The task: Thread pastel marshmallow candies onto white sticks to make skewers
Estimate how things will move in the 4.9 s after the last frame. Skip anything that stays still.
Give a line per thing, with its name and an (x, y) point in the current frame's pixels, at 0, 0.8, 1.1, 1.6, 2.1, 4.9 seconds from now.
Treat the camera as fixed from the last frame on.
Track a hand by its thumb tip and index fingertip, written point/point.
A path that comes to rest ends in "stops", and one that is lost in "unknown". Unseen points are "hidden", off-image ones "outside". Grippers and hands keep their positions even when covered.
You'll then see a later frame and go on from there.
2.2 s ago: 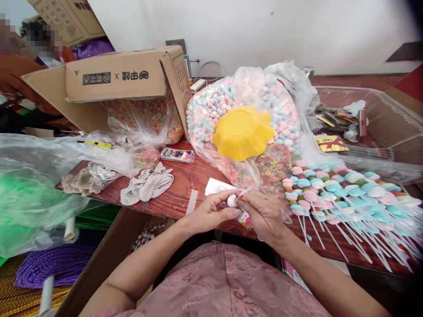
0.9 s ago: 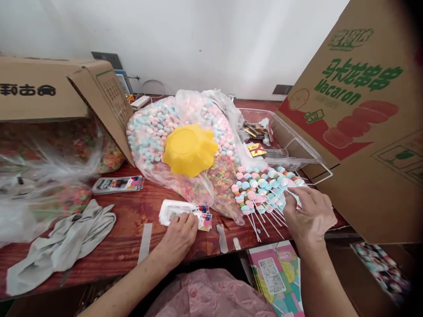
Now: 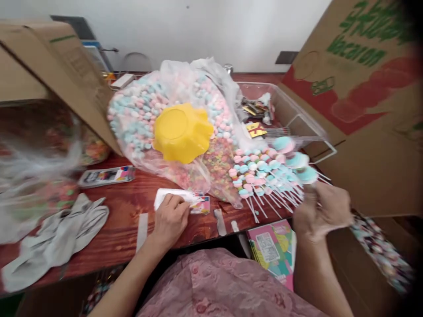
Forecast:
pastel marshmallow skewer: (298, 162) (226, 190) (219, 201) (219, 195) (215, 207) (219, 181)
left hand: (190, 205)/(193, 206) (185, 209)/(189, 212) (186, 205)/(186, 209) (184, 206)/(187, 211) (185, 208)/(188, 213) (178, 208)/(175, 213)
right hand: (306, 189)/(303, 181) (248, 204)/(243, 200) (242, 210)/(237, 207) (247, 203)/(238, 199) (245, 210)/(235, 204) (237, 201)/(234, 192)

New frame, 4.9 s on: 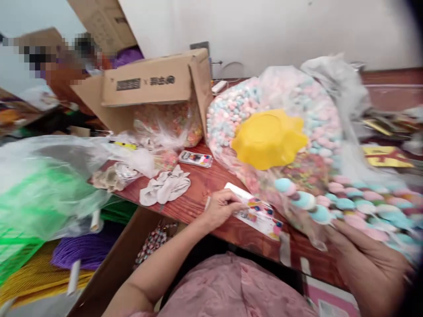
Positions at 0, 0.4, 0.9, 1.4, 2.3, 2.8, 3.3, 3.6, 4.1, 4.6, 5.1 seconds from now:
pastel marshmallow skewer: (305, 202) (300, 220) (298, 230) (310, 239) (302, 241) (303, 249) (287, 238) (274, 238) (266, 233) (261, 224) (253, 220)
clear printed candy wrapper: (254, 214) (261, 216) (259, 217) (258, 218) (260, 227) (263, 242) (262, 233) (258, 235) (253, 230) (246, 220) (234, 215)
left hand: (251, 207)/(245, 209) (259, 214)/(252, 216) (259, 218)/(253, 220) (260, 225)/(254, 225) (261, 236)/(257, 235) (260, 248)/(258, 255) (271, 255)/(272, 232) (279, 263)/(265, 242) (270, 251)/(258, 232) (245, 233)/(251, 196) (232, 216)/(229, 213)
right hand: (329, 238)/(327, 223) (346, 254)/(334, 238) (359, 267)/(339, 244) (378, 269)/(352, 253) (351, 260)/(334, 255) (348, 265)/(332, 262) (344, 258)/(320, 244) (331, 254)/(302, 242) (313, 246)/(307, 261) (299, 236)/(296, 246) (293, 236)/(278, 226)

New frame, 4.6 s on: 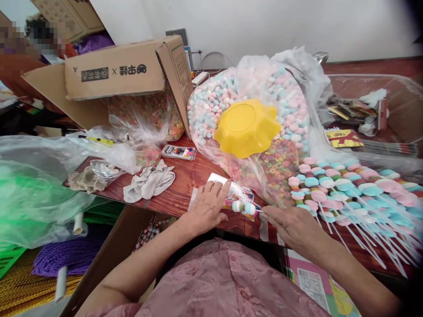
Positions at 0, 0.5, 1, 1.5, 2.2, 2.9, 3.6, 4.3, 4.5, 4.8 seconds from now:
pastel marshmallow skewer: (239, 207) (231, 204) (233, 211) (231, 208) (234, 214) (233, 215) (231, 216) (228, 191) (228, 186) (219, 187)
clear printed candy wrapper: (226, 205) (215, 202) (221, 215) (219, 204) (224, 214) (226, 215) (226, 216) (202, 170) (201, 167) (196, 164)
left hand: (226, 217)/(229, 183) (214, 204)/(212, 202) (224, 230)/(225, 221) (222, 207)/(219, 208) (227, 222)/(227, 217) (236, 224)/(231, 220) (232, 227)/(230, 217) (211, 161)/(214, 171) (209, 153)/(213, 168) (210, 156)/(211, 172)
right hand: (269, 213)/(268, 221) (263, 213)/(251, 206) (270, 211)/(257, 204) (267, 220)/(258, 221) (273, 220)/(255, 213) (269, 221)/(254, 220) (256, 221)/(255, 229) (248, 211)/(243, 207) (244, 205)/(238, 216) (241, 206)/(234, 200)

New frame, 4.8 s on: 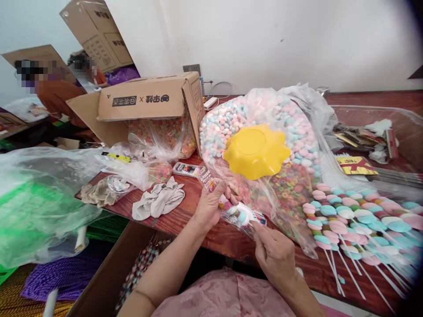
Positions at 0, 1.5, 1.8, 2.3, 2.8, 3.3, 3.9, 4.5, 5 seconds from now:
pastel marshmallow skewer: (234, 211) (239, 217) (229, 216) (210, 212) (204, 206) (207, 215) (209, 215) (209, 218) (213, 217)
clear printed candy wrapper: (213, 187) (214, 190) (202, 191) (187, 196) (194, 200) (197, 206) (195, 206) (200, 211) (206, 212)
left hand: (228, 180)/(227, 195) (227, 187)/(231, 199) (211, 187)/(222, 201) (195, 189)/(202, 202) (202, 198)/(213, 206) (197, 189)/(201, 201) (193, 190)/(200, 203) (206, 200)/(213, 213) (210, 201)/(217, 217)
right hand: (256, 233)/(248, 226) (258, 240)/(250, 250) (251, 234)/(240, 224) (228, 227)/(224, 224) (222, 220)/(221, 231) (229, 229)/(223, 229) (227, 227)/(226, 236) (225, 232)/(225, 242) (234, 236)/(226, 238)

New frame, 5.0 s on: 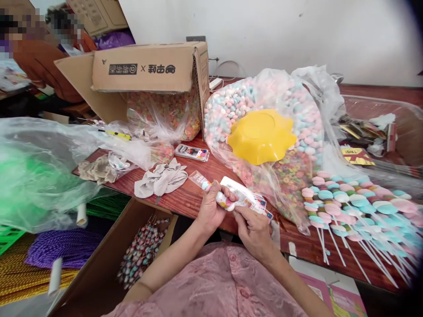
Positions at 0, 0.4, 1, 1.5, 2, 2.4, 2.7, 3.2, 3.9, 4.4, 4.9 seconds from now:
pastel marshmallow skewer: (219, 195) (220, 194) (216, 194) (216, 185) (223, 183) (255, 227) (251, 226) (252, 218) (253, 207) (252, 194) (268, 196)
clear printed candy wrapper: (212, 190) (214, 190) (212, 188) (215, 184) (222, 182) (255, 229) (251, 226) (253, 217) (255, 205) (253, 192) (270, 195)
left hand: (217, 180)/(223, 195) (218, 178)/(224, 190) (220, 180)/(224, 191) (235, 194)/(227, 199) (244, 199)/(248, 210) (259, 245)/(246, 254) (238, 228)/(235, 229) (242, 227)/(240, 235) (242, 215)/(234, 222) (247, 209)/(238, 215) (260, 211)/(253, 218)
right hand: (238, 212)/(230, 215) (242, 209)/(235, 208) (231, 211)/(228, 219) (234, 216)/(239, 230) (241, 215)/(236, 220) (257, 215)/(248, 216) (252, 233)/(250, 237) (248, 229)/(245, 227) (318, 244)/(310, 244) (306, 234)/(296, 227) (254, 216)/(267, 219)

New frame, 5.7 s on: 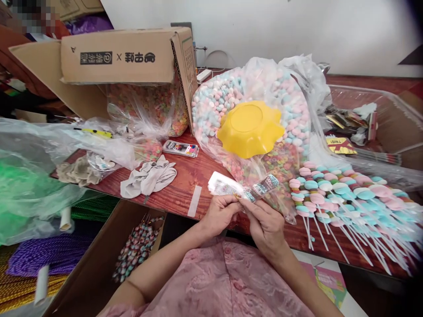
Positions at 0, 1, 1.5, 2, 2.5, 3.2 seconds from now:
pastel marshmallow skewer: (259, 190) (269, 223) (269, 284) (263, 277) (262, 277) (269, 272)
clear printed candy wrapper: (261, 188) (272, 224) (273, 288) (267, 282) (266, 281) (274, 276)
left hand: (244, 205)/(245, 213) (245, 222)/(239, 226) (240, 257)/(237, 247) (238, 253)/(233, 245) (234, 257)/(229, 249) (239, 253)/(237, 250)
right hand: (250, 211)/(239, 202) (245, 218)/(253, 229) (251, 250)/(236, 243) (251, 245)/(233, 247) (244, 246)/(237, 250) (248, 243)/(238, 245)

